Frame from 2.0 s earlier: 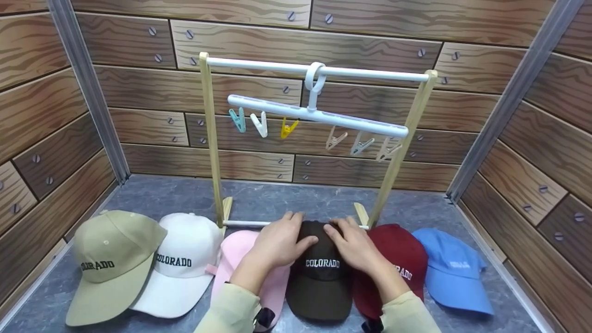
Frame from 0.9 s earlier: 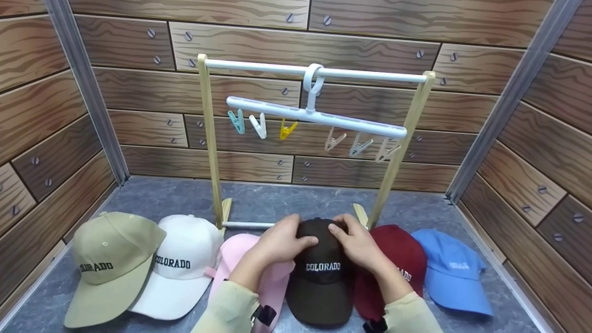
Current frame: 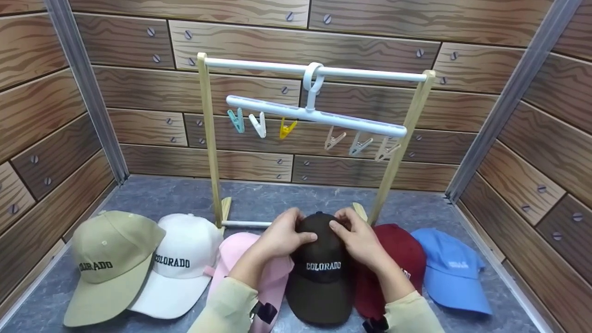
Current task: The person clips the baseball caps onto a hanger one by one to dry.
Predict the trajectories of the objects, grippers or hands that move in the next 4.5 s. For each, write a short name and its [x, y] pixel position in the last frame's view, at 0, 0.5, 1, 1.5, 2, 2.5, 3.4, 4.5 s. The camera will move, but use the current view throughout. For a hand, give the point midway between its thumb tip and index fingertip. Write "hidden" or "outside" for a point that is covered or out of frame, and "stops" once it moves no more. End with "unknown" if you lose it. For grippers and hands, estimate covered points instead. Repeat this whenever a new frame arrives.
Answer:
dark brown Colorado baseball cap: [320, 268] [322, 262] [324, 255] [325, 245] [328, 242] [330, 236] [329, 225] [334, 210]
left hand: [320, 233] [322, 226] [324, 219] [325, 214] [328, 212] [330, 206] [329, 196] [336, 180]
right hand: [339, 225] [343, 220] [346, 215] [349, 212] [352, 210] [355, 206] [354, 196] [360, 182]

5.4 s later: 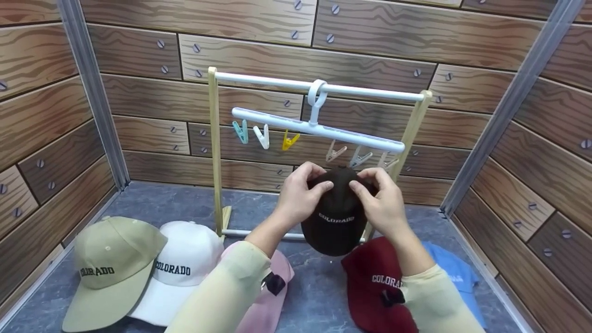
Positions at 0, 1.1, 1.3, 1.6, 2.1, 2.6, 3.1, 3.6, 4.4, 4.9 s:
dark brown Colorado baseball cap: [334, 212] [334, 211] [334, 211] [334, 212] [333, 213] [333, 214] [332, 215] [334, 217] [339, 224] [339, 225]
right hand: [361, 184] [368, 182] [374, 181] [384, 176] [393, 164] [390, 157] [388, 160] [389, 164] [385, 167] [381, 168]

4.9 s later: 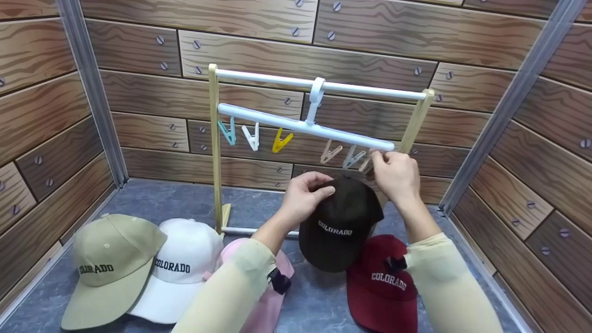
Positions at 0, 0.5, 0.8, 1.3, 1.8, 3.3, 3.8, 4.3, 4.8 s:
pale blue hanger with clips: [309, 129] [307, 128] [307, 128] [306, 128] [306, 128] [307, 128] [308, 128] [297, 127] [296, 126]
right hand: [381, 166] [374, 165] [369, 167] [365, 169] [363, 171] [362, 172] [363, 175] stops

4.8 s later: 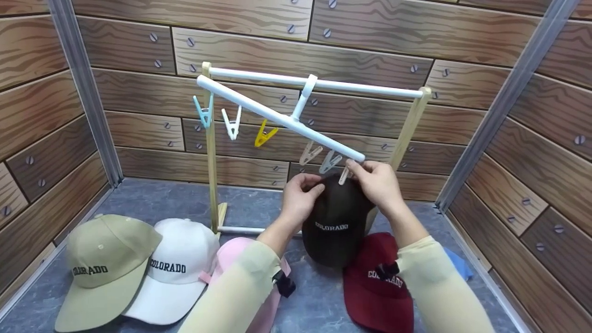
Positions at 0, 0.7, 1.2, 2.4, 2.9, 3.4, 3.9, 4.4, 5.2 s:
dark brown Colorado baseball cap: [336, 220] [330, 220] [331, 220] [327, 215] [326, 210] stops
left hand: [331, 186] [325, 189] [322, 193] [331, 221] [344, 234] [357, 249] [368, 253] [373, 252] [375, 247]
right hand: [357, 175] [351, 182] [358, 189] [378, 223] [384, 228] [386, 232] [389, 235] [390, 237] [394, 241]

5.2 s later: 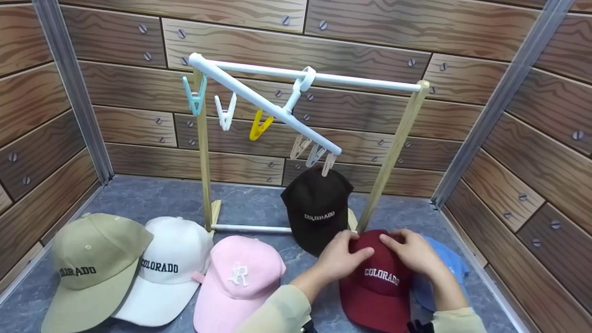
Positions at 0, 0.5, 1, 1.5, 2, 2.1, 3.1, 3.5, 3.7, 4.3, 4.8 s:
maroon Colorado baseball cap: [376, 280] [376, 280] [376, 281] [378, 285] [378, 286] [378, 286] [370, 284] [366, 285] [364, 285] [355, 284] [348, 282]
left hand: [371, 245] [371, 243] [368, 248] [372, 250] [374, 255] [374, 255] [367, 247] [365, 247] [363, 248] [356, 245] [352, 243]
right hand: [391, 238] [393, 240] [397, 243] [398, 246] [397, 247] [396, 247] [387, 244] [383, 243] [380, 243] [376, 242] [372, 241]

